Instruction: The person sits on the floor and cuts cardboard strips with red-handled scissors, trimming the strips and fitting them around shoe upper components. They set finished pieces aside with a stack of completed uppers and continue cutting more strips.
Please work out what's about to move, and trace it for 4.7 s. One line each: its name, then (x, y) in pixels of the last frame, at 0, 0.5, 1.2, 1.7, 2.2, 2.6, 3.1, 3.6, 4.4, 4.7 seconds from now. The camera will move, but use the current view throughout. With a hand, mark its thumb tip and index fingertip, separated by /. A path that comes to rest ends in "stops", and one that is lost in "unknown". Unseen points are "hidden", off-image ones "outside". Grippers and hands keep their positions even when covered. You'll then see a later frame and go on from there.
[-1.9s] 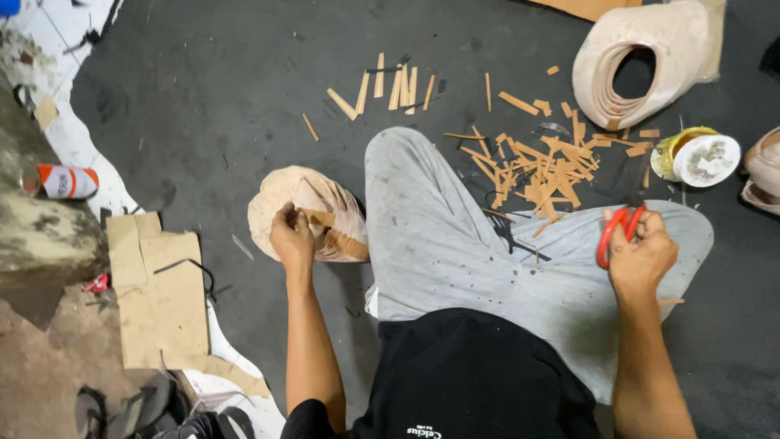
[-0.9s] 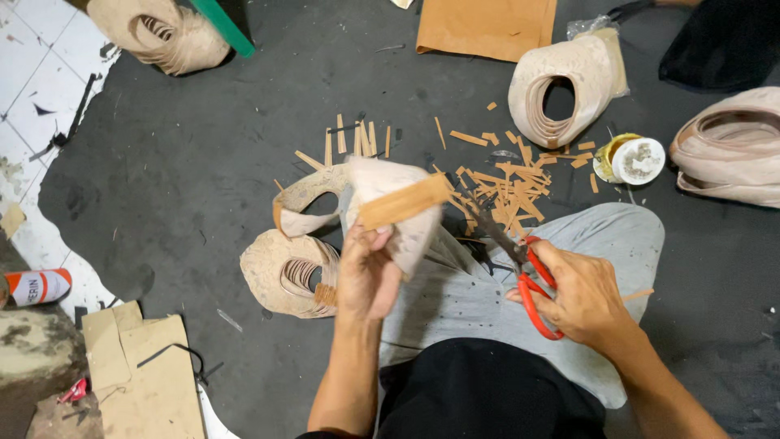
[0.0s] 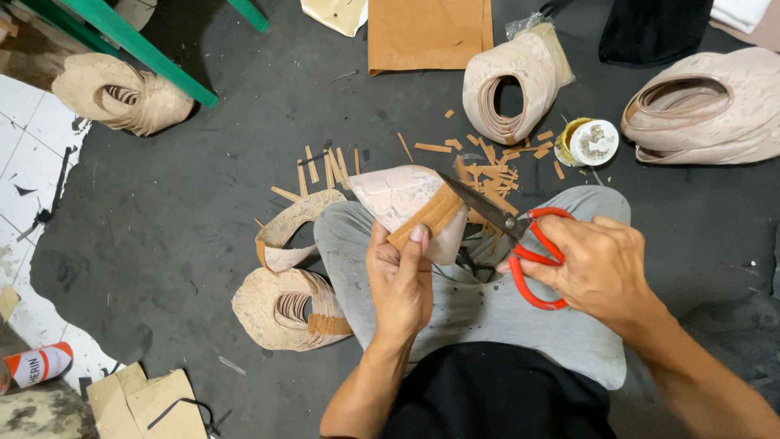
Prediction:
red-handled scissors: (516, 227) (549, 234) (543, 242) (530, 236) (567, 174) (550, 178) (556, 225) (549, 234) stops
beige shoe upper with brown strip: (412, 207) (434, 206) (442, 212) (450, 213) (492, 226) (479, 249) (447, 219) (449, 219) (447, 226) (447, 227)
left hand: (418, 231)/(406, 196) (431, 244)/(430, 217) (446, 242)/(447, 215) (465, 249)/(470, 231) (436, 222)/(414, 196) (481, 250)/(481, 234) (439, 226)/(433, 206) (447, 233)/(441, 213) (444, 236)/(438, 211) (445, 240)/(439, 212)
right hand: (510, 272)/(547, 236) (557, 280)/(587, 214) (561, 284)/(588, 233) (553, 279)/(571, 227) (535, 230)/(540, 212) (550, 221)/(567, 187) (558, 271)/(591, 210) (559, 281)/(585, 220) (559, 278)/(594, 218) (560, 276)/(598, 217)

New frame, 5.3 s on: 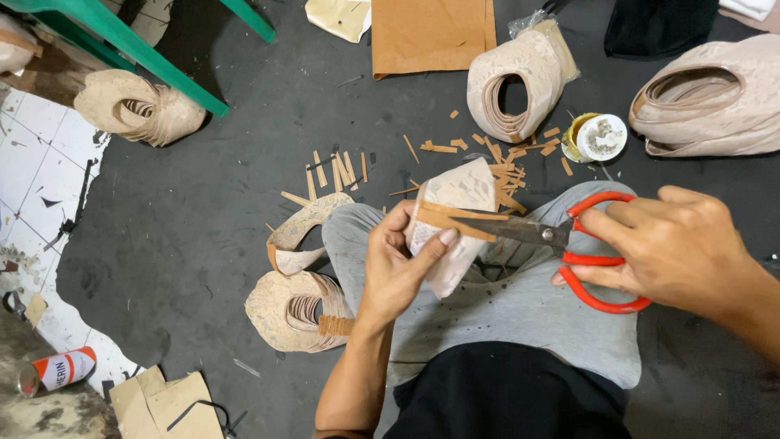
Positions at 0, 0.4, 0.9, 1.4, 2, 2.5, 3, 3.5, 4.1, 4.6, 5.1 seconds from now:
red-handled scissors: (555, 237) (550, 238) (541, 237) (562, 212) (619, 162) (602, 187) (610, 186) (619, 189) (536, 226) (538, 222) (527, 220)
beige shoe upper with brown strip: (453, 224) (463, 228) (475, 230) (473, 225) (462, 193) (524, 71) (517, 84) stops
beige shoe upper with brown strip: (303, 233) (303, 233) (303, 233) (303, 233) (303, 233) (303, 233) (310, 218) (294, 244) (398, 189) (422, 194) (417, 194)
left hand: (454, 238)/(448, 215) (452, 238)/(457, 229) (458, 240)/(467, 234) (455, 234)/(465, 225) (447, 168)/(454, 168) (512, 131)/(521, 110) (304, 229)/(301, 200) (280, 252)/(270, 246) (370, 192)/(378, 177) (435, 217)/(386, 173) (435, 219)/(384, 172)
right hand: (572, 285)/(597, 225) (568, 290)/(591, 228) (554, 289)/(583, 224) (566, 266)/(599, 218) (597, 176)/(596, 180) (584, 193)/(582, 200) (590, 195)/(592, 203) (597, 201)/(593, 211) (533, 267)/(560, 224) (530, 266)/(566, 218) (517, 268)/(550, 213)

